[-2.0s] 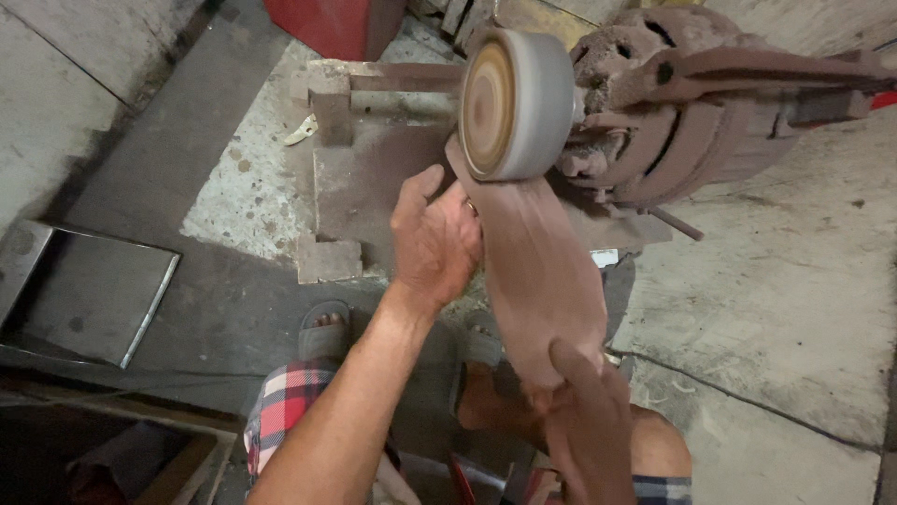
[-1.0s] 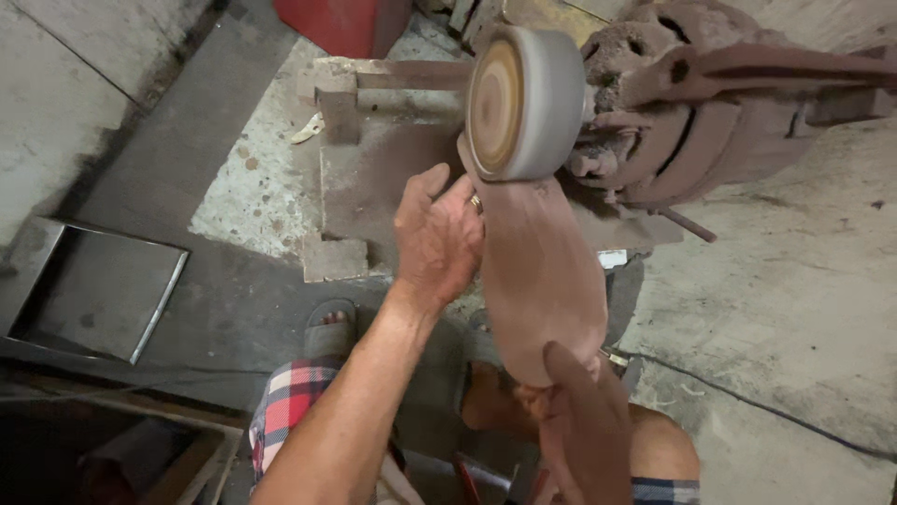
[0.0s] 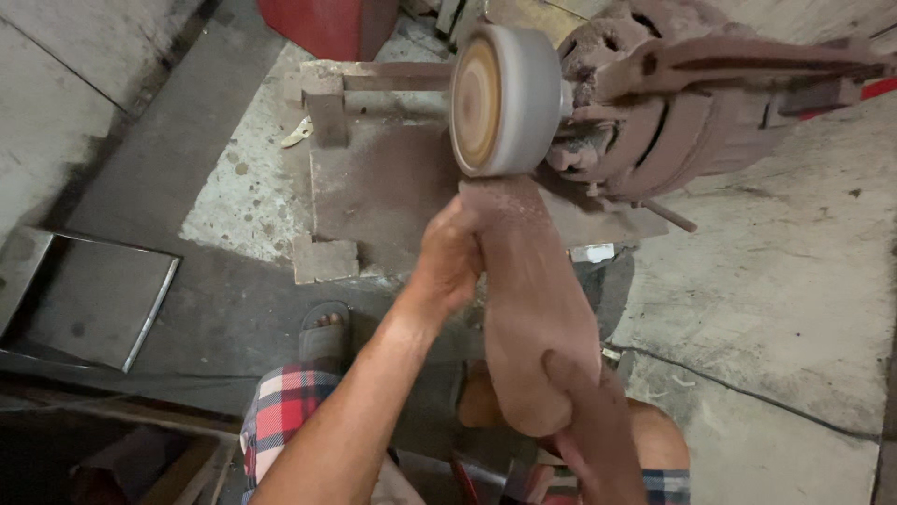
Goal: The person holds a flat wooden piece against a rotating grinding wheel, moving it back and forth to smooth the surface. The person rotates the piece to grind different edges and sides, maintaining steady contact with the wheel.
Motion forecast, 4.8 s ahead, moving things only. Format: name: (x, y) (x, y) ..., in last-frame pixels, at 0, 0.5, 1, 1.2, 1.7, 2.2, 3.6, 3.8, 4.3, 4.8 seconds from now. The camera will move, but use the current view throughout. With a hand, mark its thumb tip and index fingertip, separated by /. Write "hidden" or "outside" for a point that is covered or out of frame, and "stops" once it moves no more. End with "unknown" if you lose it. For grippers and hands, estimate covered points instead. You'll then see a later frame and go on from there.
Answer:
flat brown sole-shaped piece: (533, 292) (501, 238) (506, 260) (509, 269) (534, 313) (532, 259) (526, 322) (531, 311) (504, 238) (481, 205)
left hand: (492, 194)/(503, 182) (425, 176)/(420, 196) (418, 172)/(471, 154) (421, 173)/(455, 170) (450, 195)/(459, 222) (431, 166)/(492, 152) (433, 181)/(493, 178) (436, 177)/(503, 176) (429, 165)/(498, 161) (409, 159)/(478, 142)
right hand: (557, 358)/(545, 338) (523, 277)/(517, 304) (528, 322)/(524, 323) (532, 343)/(517, 322) (558, 394)/(546, 403) (547, 313)/(546, 301) (559, 410)/(547, 398) (550, 397)/(556, 404) (534, 289)/(531, 289) (515, 250)/(516, 254)

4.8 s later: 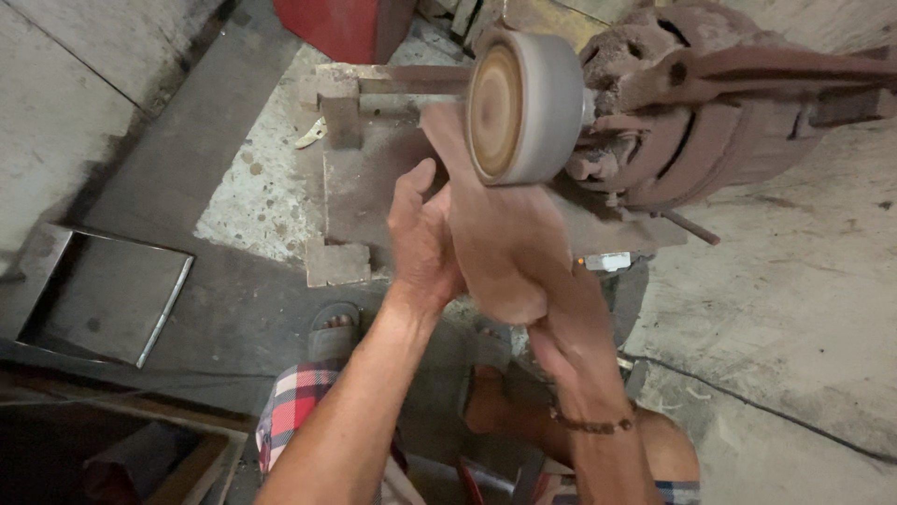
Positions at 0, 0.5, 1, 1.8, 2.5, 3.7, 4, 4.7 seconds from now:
flat brown sole-shaped piece: (499, 210) (514, 246) (517, 264) (540, 316) (473, 205) (518, 293) (530, 320) (483, 228)
left hand: (428, 163)/(498, 146) (435, 166)/(514, 158) (445, 172)/(497, 185) (454, 183)/(509, 189) (432, 160)/(461, 152) (439, 174)/(479, 167) (443, 176)/(478, 189) (407, 157)/(450, 155)
right hand: (532, 256)/(532, 259) (536, 303)/(540, 301) (538, 330)/(525, 304) (560, 409)/(543, 400) (516, 236)/(510, 228) (551, 377)/(549, 334) (569, 399)/(552, 374) (537, 270)/(512, 266)

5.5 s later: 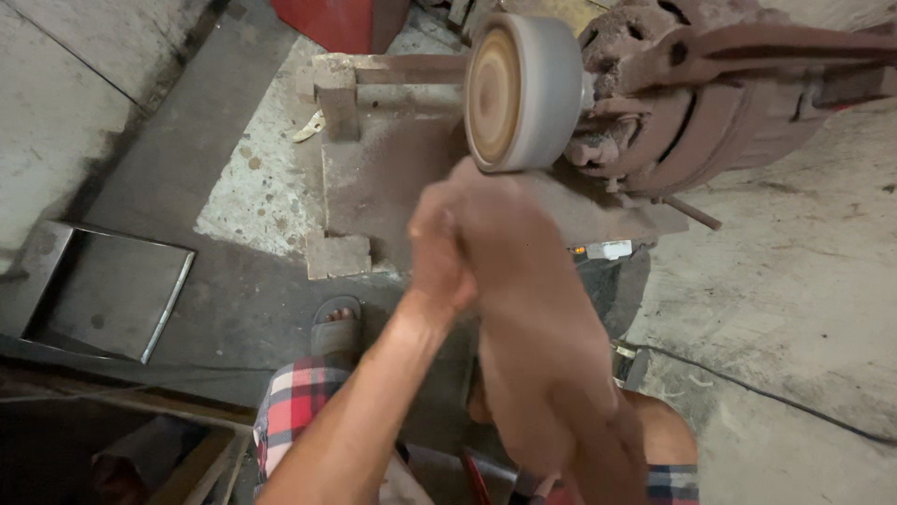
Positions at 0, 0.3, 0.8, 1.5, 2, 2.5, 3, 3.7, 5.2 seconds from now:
flat brown sole-shaped piece: (533, 306) (526, 284) (497, 234) (530, 282) (477, 207) (525, 305) (469, 206) (529, 301) (519, 275)
left hand: (440, 174)/(490, 170) (444, 165)/(469, 179) (419, 147)/(458, 145) (431, 160)/(480, 162) (411, 148)/(462, 146) (431, 165)/(469, 160) (411, 147)/(464, 140) (437, 164)/(464, 185) (435, 160)/(481, 154)
right hand: (546, 332)/(546, 325) (562, 366)/(551, 361) (538, 279)/(519, 276) (577, 374)/(591, 348) (537, 249)/(522, 262) (560, 450)/(547, 441) (518, 246)/(515, 256) (567, 394)/(562, 374) unknown

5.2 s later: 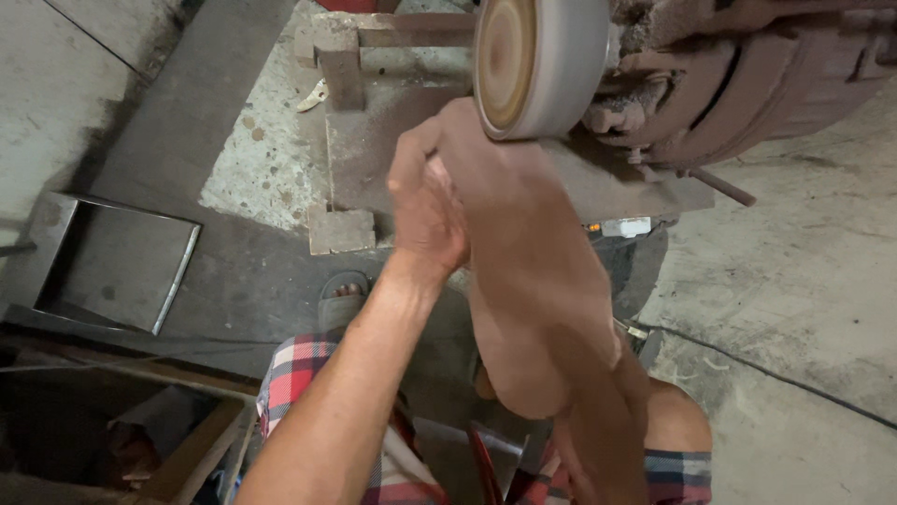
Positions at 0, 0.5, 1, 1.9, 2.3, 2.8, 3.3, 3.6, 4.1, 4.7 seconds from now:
flat brown sole-shaped piece: (530, 252) (527, 294) (533, 267) (537, 282) (501, 251) (473, 279) (454, 273) (451, 265) (453, 292) (465, 264)
left hand: (440, 127)/(491, 121) (494, 149)/(503, 149) (491, 159)/(507, 128) (482, 154)/(516, 131) (456, 134)/(470, 134) (470, 192)/(494, 191) (424, 153)/(432, 145) (442, 141)/(457, 138) (453, 147)/(471, 153) (429, 121)/(456, 132)

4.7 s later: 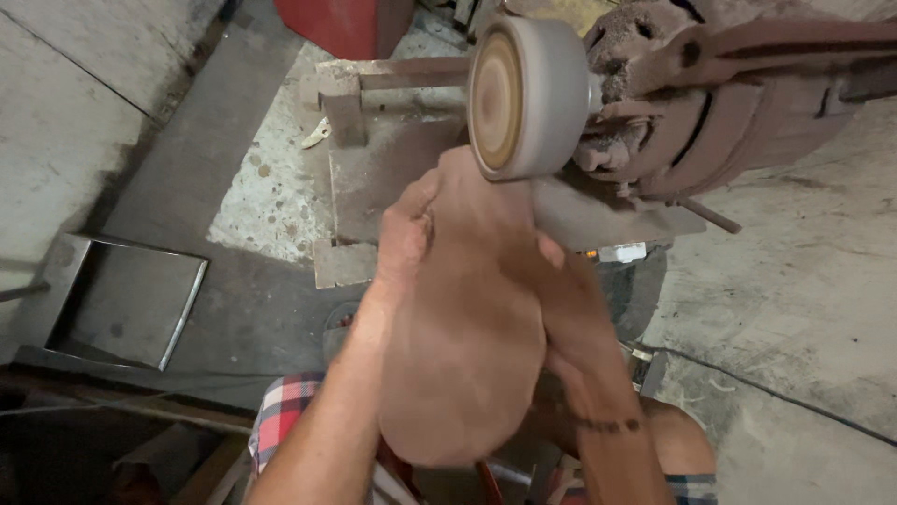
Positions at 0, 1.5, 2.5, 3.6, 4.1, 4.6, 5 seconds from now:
flat brown sole-shaped piece: (469, 295) (538, 305) (542, 347) (507, 321) (507, 290) (503, 269) (507, 273)
left hand: (431, 160)/(456, 168) (444, 174)/(515, 164) (431, 166)/(516, 180) (437, 165)/(500, 155) (491, 198)/(507, 182) (478, 194)/(512, 178) (468, 188)/(496, 197)
right hand: (495, 236)/(491, 239) (564, 274)/(546, 254) (574, 317)/(556, 285) (534, 273)/(519, 282) (531, 304)/(519, 276) (530, 278)/(516, 247) (543, 319)/(526, 296)

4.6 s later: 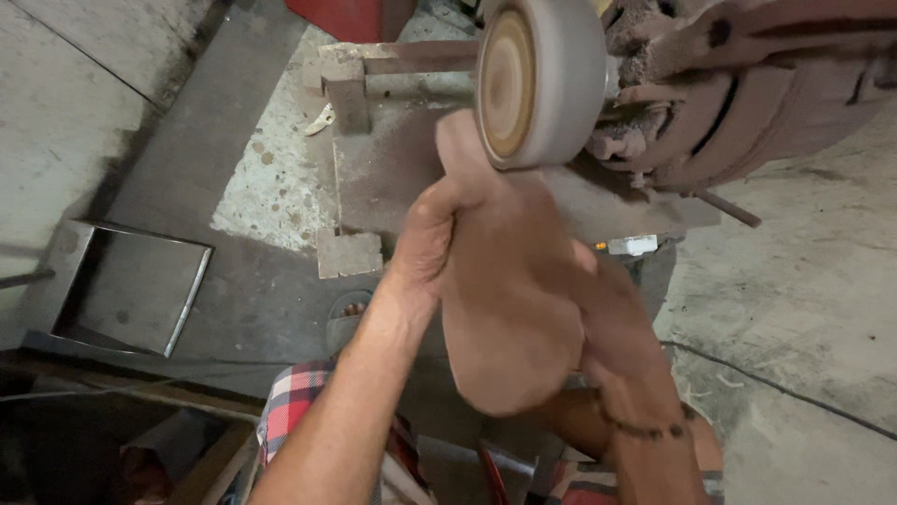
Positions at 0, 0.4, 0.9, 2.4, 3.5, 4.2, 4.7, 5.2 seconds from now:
flat brown sole-shaped piece: (507, 260) (512, 264) (518, 193) (528, 222) (548, 297) (511, 245) (500, 193) (450, 165)
left hand: (482, 181)/(518, 164) (472, 175)/(501, 184) (456, 152)/(520, 151) (437, 160)/(513, 148) (468, 165)/(540, 179) (475, 212)/(463, 224) (492, 192)/(499, 170) (463, 190)/(465, 172)
right hand: (535, 269)/(521, 236) (548, 311)/(531, 288) (564, 217)/(555, 215) (574, 256)/(560, 267) (583, 357)/(567, 330) (524, 337)/(507, 360) (542, 247)/(524, 257) (504, 225)/(484, 232)

